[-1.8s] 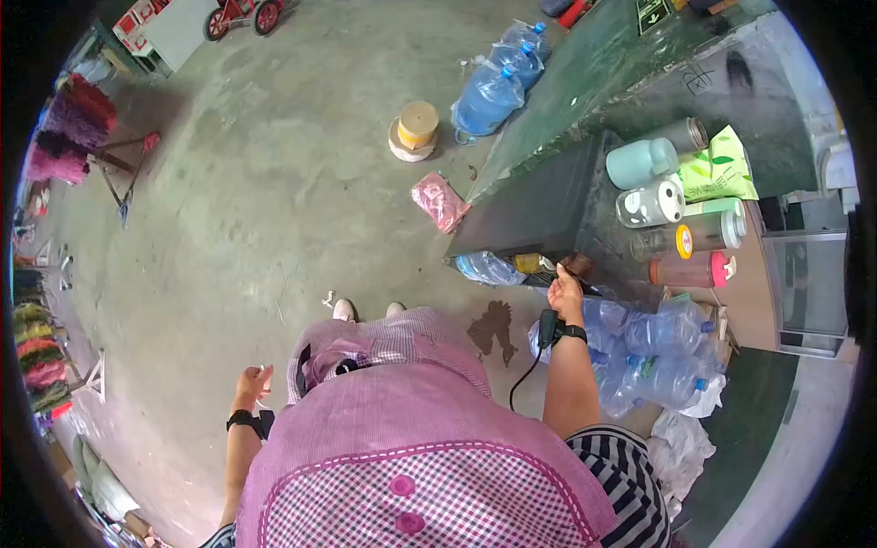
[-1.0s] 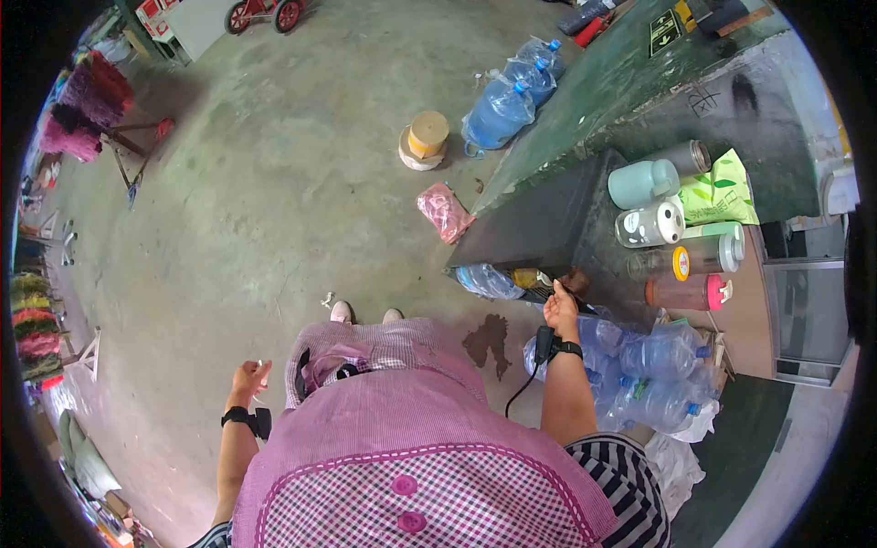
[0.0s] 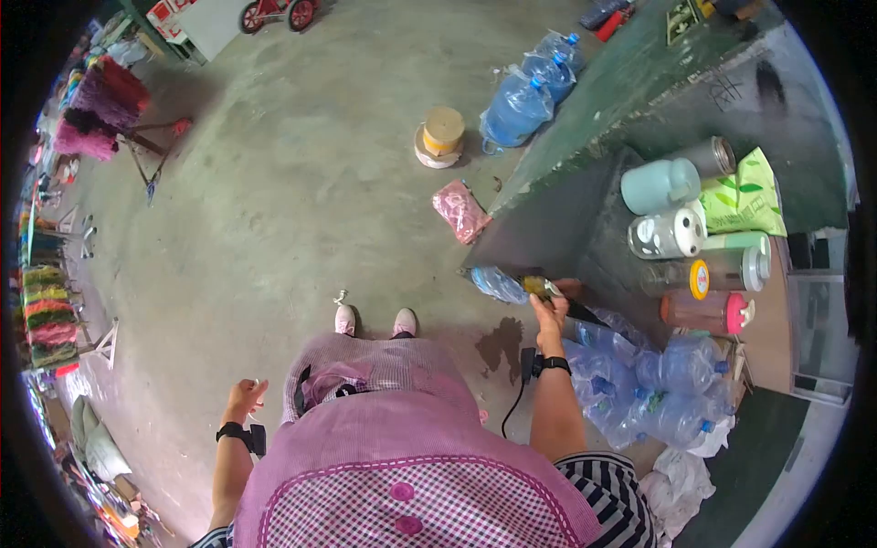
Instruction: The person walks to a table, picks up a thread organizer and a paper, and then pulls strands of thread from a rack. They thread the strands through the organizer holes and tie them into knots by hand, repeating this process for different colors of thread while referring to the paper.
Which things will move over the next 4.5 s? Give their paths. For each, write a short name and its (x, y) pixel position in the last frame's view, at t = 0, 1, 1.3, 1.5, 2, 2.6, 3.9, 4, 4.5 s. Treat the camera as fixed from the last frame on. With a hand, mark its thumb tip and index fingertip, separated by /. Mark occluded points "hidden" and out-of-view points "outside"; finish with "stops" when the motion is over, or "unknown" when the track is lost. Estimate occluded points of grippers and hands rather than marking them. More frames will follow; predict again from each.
clear bottle of tea: (539, 288) (153, 346) (107, 349) (74, 388) (65, 435) hidden hidden hidden hidden
pale green bottle lid with strap: (256, 388) (128, 455) (90, 445) (66, 426) hidden hidden hidden hidden hidden
left hand: (265, 383)/(259, 389) (162, 413)/(162, 405) (110, 413)/(104, 402) (78, 400)/(73, 395) (71, 420)/(67, 421) (61, 422)/(57, 417) unknown
right hand: (534, 298)/(545, 297) (276, 290)/(281, 258) (134, 330)/(121, 301) (98, 371)/(86, 353) (83, 420)/(78, 410) (69, 420)/(65, 416) unknown

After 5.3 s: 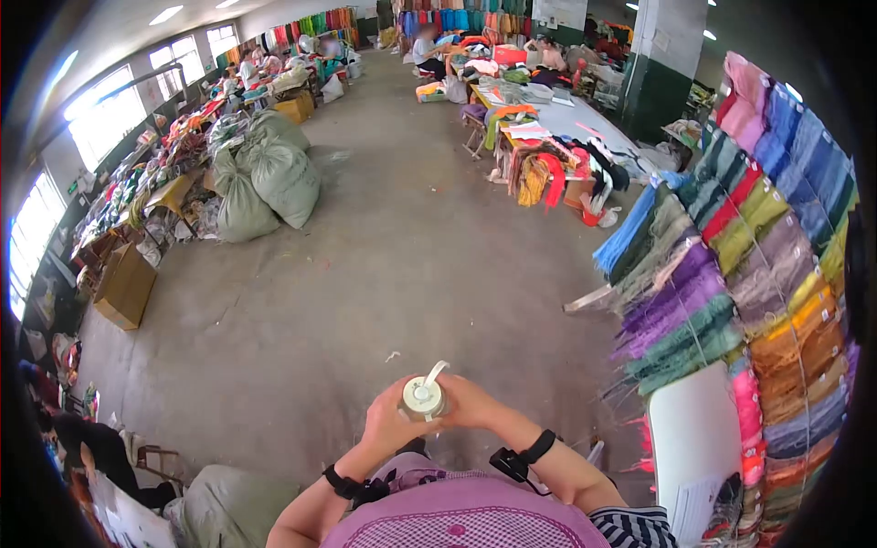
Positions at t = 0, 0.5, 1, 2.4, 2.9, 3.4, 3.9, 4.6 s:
clear bottle of tea: (423, 404) (374, 237) (449, 147) (561, 114) (557, 113) (557, 113) hidden hidden
pale green bottle lid with strap: (423, 395) (368, 195) (455, 124) (561, 110) (564, 92) hidden hidden hidden
left hand: (437, 420)/(419, 379) (393, 295)/(380, 257) (448, 191)/(439, 177) (559, 123)/(552, 117) (559, 148)/(560, 150) (576, 216)/(577, 222) (640, 335)/(638, 341) (691, 447)/(690, 451)
right hand: (430, 421)/(425, 384) (391, 275)/(386, 245) (455, 174)/(456, 162) (537, 211)/(537, 214) (514, 239)/(512, 247) (450, 309)/(452, 315) (445, 375)/(438, 385) outside

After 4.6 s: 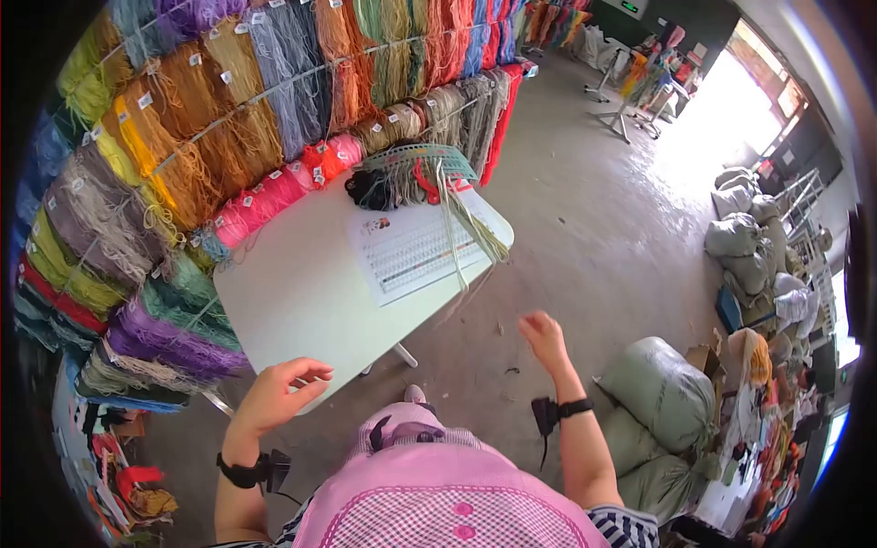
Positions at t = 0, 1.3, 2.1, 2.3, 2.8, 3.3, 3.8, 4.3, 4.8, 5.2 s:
teal thread organizer with threads: (422, 166) (445, 163) (456, 178) (454, 182) (459, 177) (457, 181) (452, 84) outside (431, 70) (437, 185)
printed paper chart: (422, 247) (422, 247) (422, 247) (422, 247) (422, 247) (422, 247) (412, 256) (411, 263) (411, 258) (416, 271)
left hand: (323, 384)/(328, 371) (380, 147)/(373, 160) (388, 153)/(384, 164) (392, 158)/(383, 163) (490, 192)/(486, 205) (488, 201)/(479, 210) (439, 283)/(415, 278) (428, 297)/(401, 288) (433, 287)/(396, 283) (435, 277)/(411, 275)
right hand: (521, 323)/(525, 321) (482, 161)/(472, 164) (489, 179)/(479, 182) (487, 180)/(477, 185) (487, 174)/(480, 180) (483, 178)/(471, 184) (475, 63)/(439, 59) outside (454, 62)/(436, 48) (476, 169)/(463, 172)

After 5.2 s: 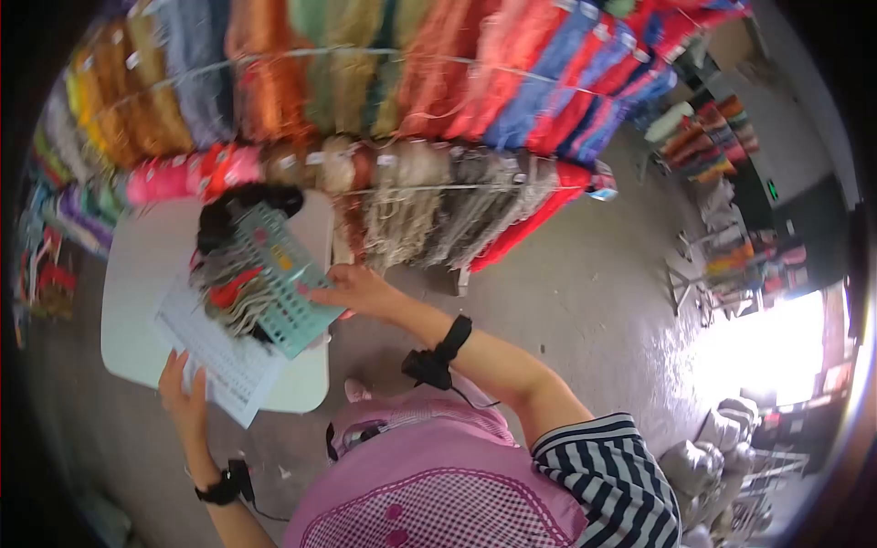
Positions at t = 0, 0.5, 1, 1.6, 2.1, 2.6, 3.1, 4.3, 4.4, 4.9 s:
teal thread organizer with threads: (284, 281) (277, 275) (277, 275) (277, 275) (277, 275) (277, 275) (277, 275) (277, 275) (272, 273) (266, 272)
red thread strands: hidden hidden (568, 213) (566, 206) (565, 228) (361, 325) (234, 370) (253, 367) (253, 368) (247, 370)
left hand: (200, 375)/(183, 356) (365, 290)/(365, 282) (516, 247)/(513, 245) (532, 255)/(529, 253) (565, 211)/(568, 220) (169, 450)/(172, 438) (207, 366)/(233, 330) (246, 331)/(261, 331) (249, 329)/(264, 328) (247, 333)/(257, 323)
right hand: (323, 301)/(327, 287) (561, 197)/(563, 198) (571, 207)/(569, 204) (568, 207)/(569, 207) (564, 250)/(559, 243) (502, 248)/(497, 245) (250, 367)/(248, 365) (275, 311)/(274, 309) (272, 312)/(273, 308) (266, 320)/(266, 312)

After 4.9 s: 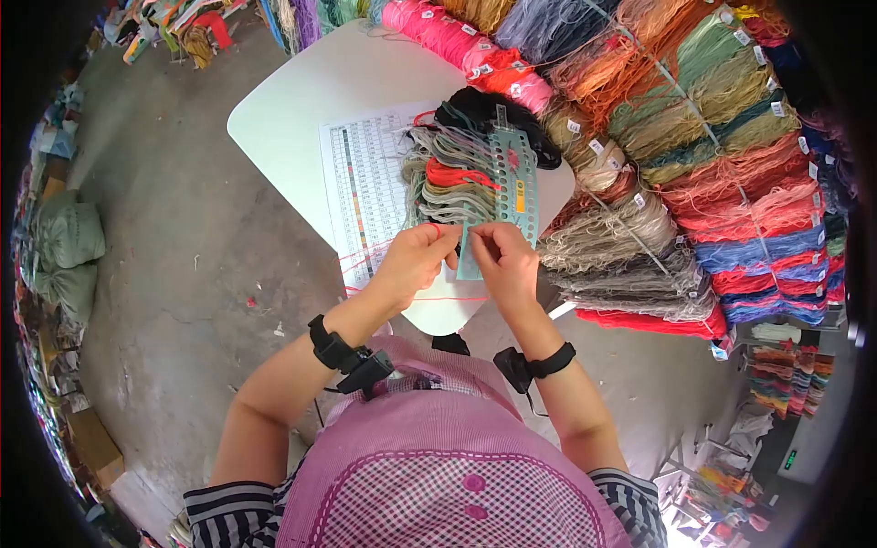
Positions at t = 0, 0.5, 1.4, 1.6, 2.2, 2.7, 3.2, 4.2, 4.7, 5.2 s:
teal thread organizer with threads: (502, 199) (503, 190) (492, 197) (489, 199) (501, 215) (501, 215) (512, 201) (499, 197) (488, 206) (485, 210)
red thread strands: (414, 263) (420, 265) (313, 245) (313, 244) (411, 276) (444, 300) (420, 258) (426, 258) (423, 248) (362, 230)
left hand: (456, 236)/(464, 234) (467, 234)/(466, 236) (209, 213)/(207, 232) (183, 242)/(205, 240) (418, 267)/(444, 259) (398, 227)/(400, 241) (489, 239)/(489, 249) (493, 270)/(501, 250) (408, 189)/(404, 204) (224, 189)/(238, 171)
right hand: (475, 239)/(481, 233) (472, 252)/(484, 231) (465, 235)/(481, 238) (465, 250)/(479, 244) (447, 293)/(451, 291) (571, 261)/(569, 256) (501, 243)/(507, 238) (488, 230)/(507, 224) (488, 226)/(488, 237) (469, 253)/(477, 242)

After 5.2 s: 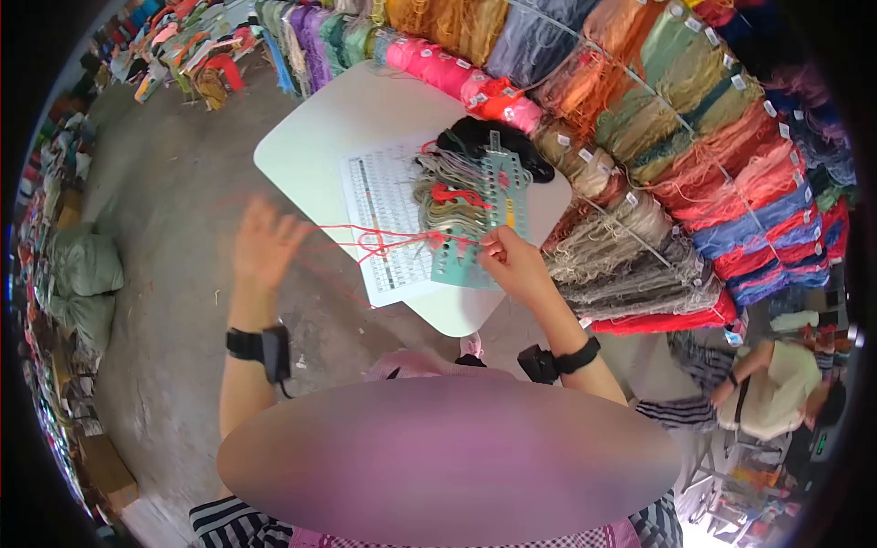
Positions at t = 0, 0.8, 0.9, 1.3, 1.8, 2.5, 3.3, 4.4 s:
teal thread organizer with threads: (491, 219) (497, 224) (497, 224) (504, 215) (507, 211) (503, 214) (497, 220) (509, 224)
red thread strands: (384, 241) (403, 233) (406, 230) (401, 229) (399, 233) (401, 231) (396, 223) (406, 236)
left hand: (258, 208)/(269, 194) (318, 204)/(331, 201) (341, 206)/(342, 200) (498, 251)/(498, 255) (501, 250)/(501, 241) (483, 237)/(487, 237) (291, 162)/(294, 164) (379, 227)/(375, 233)
right hand: (479, 257)/(485, 247) (748, 289)/(745, 287) (740, 285)/(741, 278) (521, 251)/(518, 245) (506, 261)/(513, 246) (507, 262)/(511, 249) (502, 265)/(517, 236) (522, 254)/(519, 247)

